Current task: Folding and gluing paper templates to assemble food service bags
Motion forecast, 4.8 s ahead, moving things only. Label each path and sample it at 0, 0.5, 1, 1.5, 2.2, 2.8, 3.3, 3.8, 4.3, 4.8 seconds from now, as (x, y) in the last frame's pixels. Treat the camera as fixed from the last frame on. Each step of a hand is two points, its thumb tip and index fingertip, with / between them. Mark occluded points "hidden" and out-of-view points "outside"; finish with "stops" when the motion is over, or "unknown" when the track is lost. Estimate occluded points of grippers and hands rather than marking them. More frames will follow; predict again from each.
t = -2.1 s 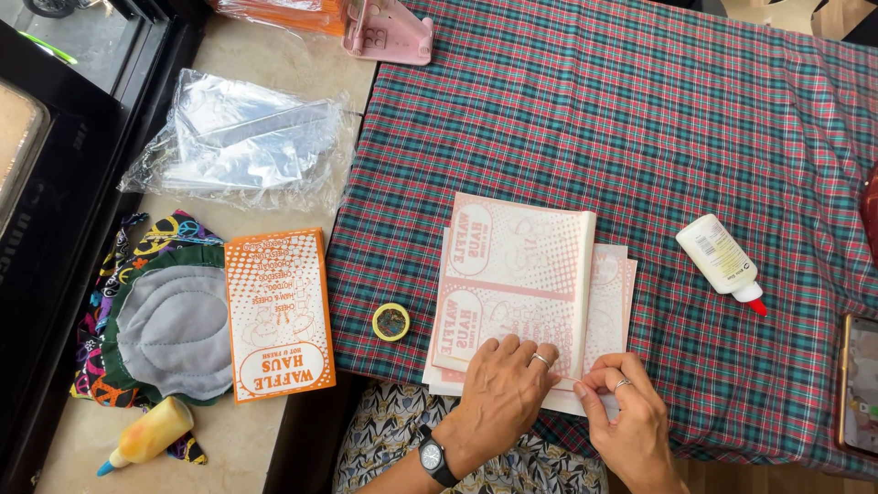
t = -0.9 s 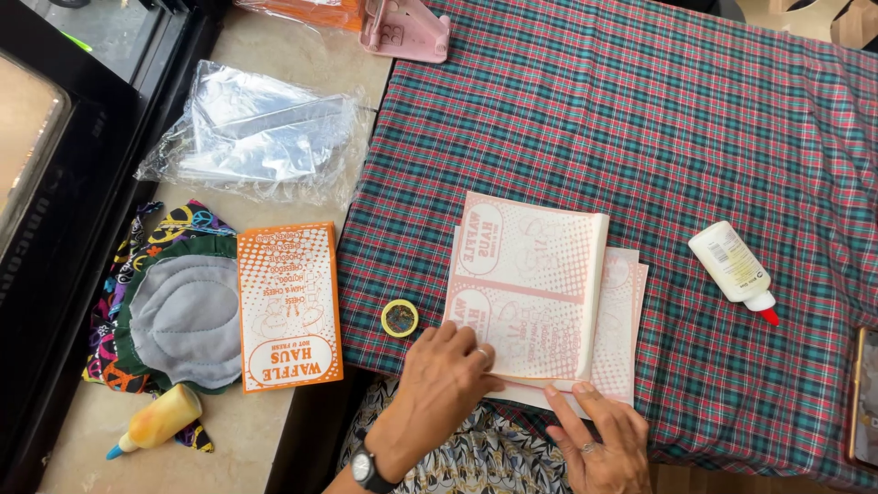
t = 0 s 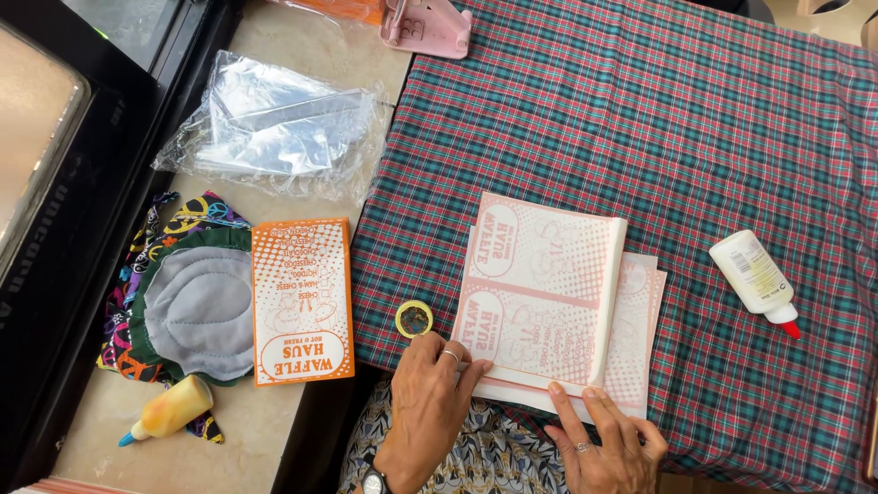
left hand: (485, 361)/(463, 365) (472, 358)/(448, 362) (470, 358)/(448, 364) (448, 357)/(453, 347) (539, 405)/(542, 381) (470, 376)/(477, 371) (491, 358)/(495, 393) (432, 344)/(419, 321) (426, 347)/(414, 326) (424, 342)/(415, 320)
right hand: (548, 424)/(557, 391) (550, 423)/(557, 386) (550, 415)/(547, 387) (554, 416)/(548, 389) (563, 426)/(552, 390) (555, 420)/(548, 388) (605, 444)/(594, 385) (603, 440)/(585, 386) (600, 443)/(583, 389) (600, 442)/(579, 389)

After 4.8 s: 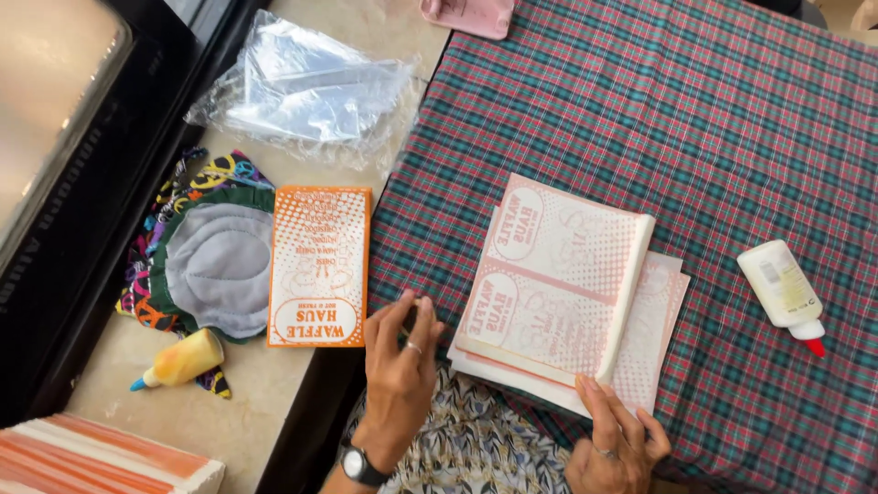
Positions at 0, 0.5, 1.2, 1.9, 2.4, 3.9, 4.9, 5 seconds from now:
Waffle Haus paper bag template: (553, 279) (555, 284) (551, 286) (552, 286) (527, 283) (490, 345) (482, 355) (495, 376)
small round yellow and black cap: hidden hidden (557, 382) (646, 405) (602, 344) (652, 298) stops
left hand: (435, 324)/(429, 300) (429, 322)/(427, 299) (540, 396)/(532, 371) (546, 394)/(526, 374) (556, 406)/(568, 390) (555, 362)/(576, 321) (550, 331)/(544, 330) (534, 320)/(527, 327)
right hand: (604, 444)/(587, 387) (609, 444)/(593, 390) (535, 402)/(555, 381) (627, 410)/(646, 391) (581, 354)/(598, 329) (581, 372)/(584, 346) (588, 402)/(586, 399) (594, 417)/(592, 408)

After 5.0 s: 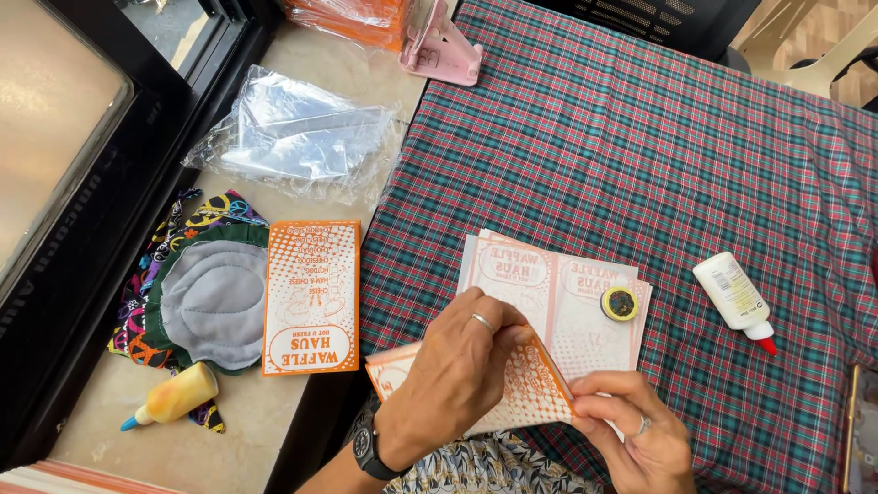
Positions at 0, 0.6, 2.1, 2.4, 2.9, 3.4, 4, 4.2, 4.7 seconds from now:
Waffle Haus paper bag template: (487, 384) (497, 398) (492, 412) (474, 438) (463, 429) (461, 429) (489, 431) (503, 415) (498, 421)
white glue bottle with red tip: (734, 295) (734, 295) (734, 295) (734, 295) (736, 294) (616, 259) (542, 241) stops
left hand: (519, 328)/(513, 335) (524, 341)/(517, 342) (518, 368)/(515, 372) (529, 415)/(517, 412) (499, 393)/(488, 399) (493, 389)/(480, 398) (516, 388)/(504, 387) (518, 372)/(514, 366) (509, 372)/(500, 365)
right hand: (578, 418)/(576, 410) (584, 419)/(582, 414) (569, 403)/(557, 370) (572, 383)/(568, 341) (702, 321)/(757, 285) (622, 287)/(614, 238) (579, 373)/(562, 357) (574, 440)/(571, 392) (572, 434)/(577, 423)

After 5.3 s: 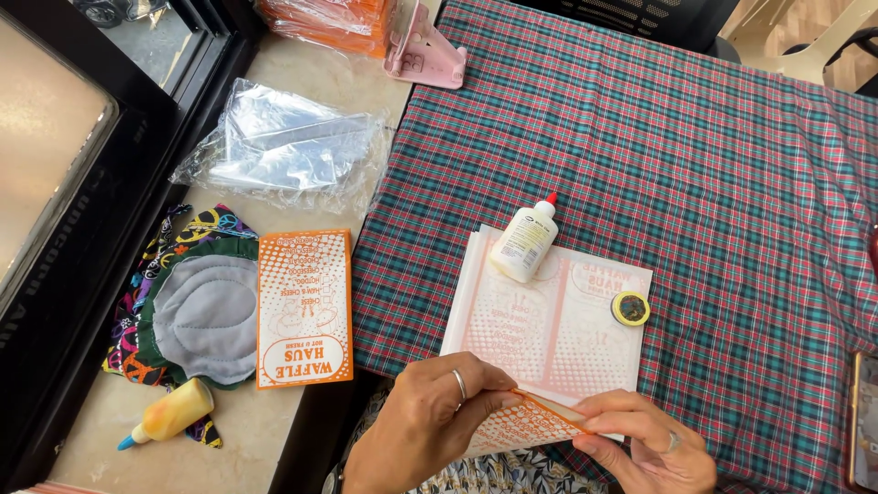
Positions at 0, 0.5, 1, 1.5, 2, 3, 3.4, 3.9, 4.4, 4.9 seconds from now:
Waffle Haus paper bag template: (508, 423) (597, 338) (564, 321) (564, 322) (566, 323) (569, 341) stops
small round yellow and black cap: (630, 307) (630, 307) (630, 307) (630, 307) (630, 307) (630, 307) (630, 307) (630, 307) (586, 372) (610, 408)
left hand: (509, 397)/(507, 390) (579, 443)/(605, 415) (514, 393)/(523, 376) (520, 387)/(522, 374) (528, 375)/(523, 374) (524, 389)/(535, 367) (524, 391)/(541, 356) (520, 395)/(540, 343) stops
right hand: (572, 439)/(588, 422) (682, 435)/(706, 445) (577, 409)/(576, 401) (578, 405)/(576, 398) (578, 404)/(573, 397) (579, 416)/(580, 394) (575, 417)/(582, 375) (618, 360)/(626, 339) (567, 389)/(575, 363) (596, 423)/(606, 393)

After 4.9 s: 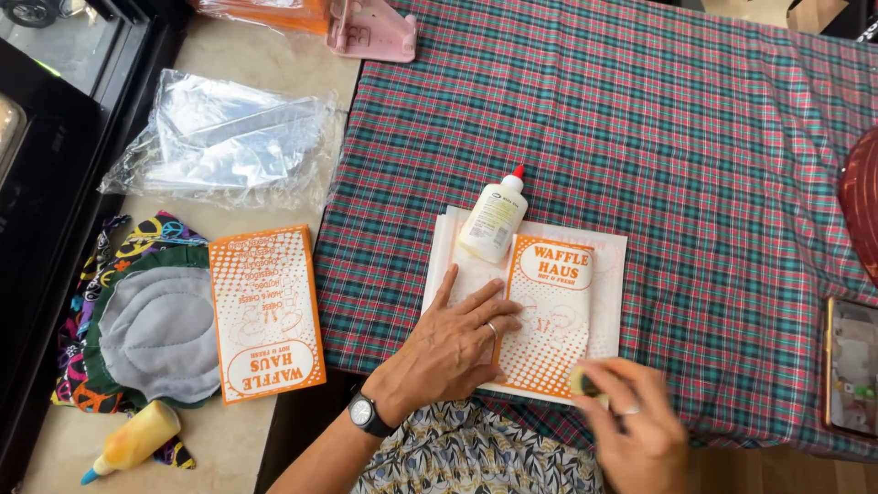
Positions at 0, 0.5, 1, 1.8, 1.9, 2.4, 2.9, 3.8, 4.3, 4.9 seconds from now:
Waffle Haus paper bag template: (546, 316) (544, 315) (548, 316) (545, 308) (547, 308) (550, 309) (550, 309) (547, 317) (440, 398) (261, 303)
small round yellow and black cap: (587, 383) (584, 311) (558, 316) (574, 375) (580, 372) (615, 359) (590, 269) (692, 357) (702, 350) (699, 352)
left hand: (501, 376)/(519, 322) (497, 373)/(524, 332) (504, 380)/(518, 298) (514, 376)/(516, 296) (521, 376)/(519, 295) (516, 377)/(521, 296) (520, 375)/(524, 296) (514, 393)/(521, 374) (415, 417)/(450, 406) (265, 264)/(260, 245)
right hand: (579, 394)/(586, 363) (568, 322)/(583, 293) (544, 332)/(558, 305) (566, 388)/(577, 356) (570, 389)/(582, 355) (597, 370)/(616, 343) (574, 277)/(586, 253) (680, 359)/(708, 336) (685, 342)/(715, 332) (652, 303)/(667, 275)

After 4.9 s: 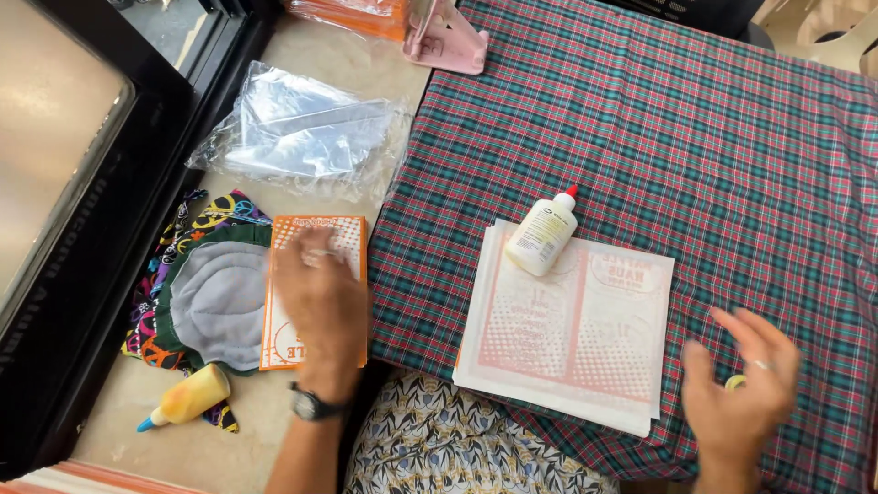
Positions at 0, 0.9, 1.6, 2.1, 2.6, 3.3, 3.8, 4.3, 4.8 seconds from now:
white glue bottle with red tip: (543, 235) (743, 282) (751, 293) stops
stack of flat printed paper templates: (568, 324) (573, 331) (567, 335) (568, 334) (599, 366) (599, 363) (611, 354) (610, 369) (608, 353)
left hand: (327, 254)/(326, 236) (499, 338)/(471, 297) (506, 332)/(472, 300) (518, 315)/(515, 302) (499, 329)/(504, 322) (507, 335)/(493, 339) (518, 339)/(508, 330) (515, 345)/(521, 331) (513, 343)/(518, 326)
right hand: (698, 340)/(718, 314) (736, 286)/(773, 275) (635, 375)/(656, 365) (625, 378)/(654, 363) (649, 378)/(658, 344) (620, 372)/(637, 347) (625, 379)/(656, 363) (625, 375)/(638, 357) (623, 383)/(640, 348)

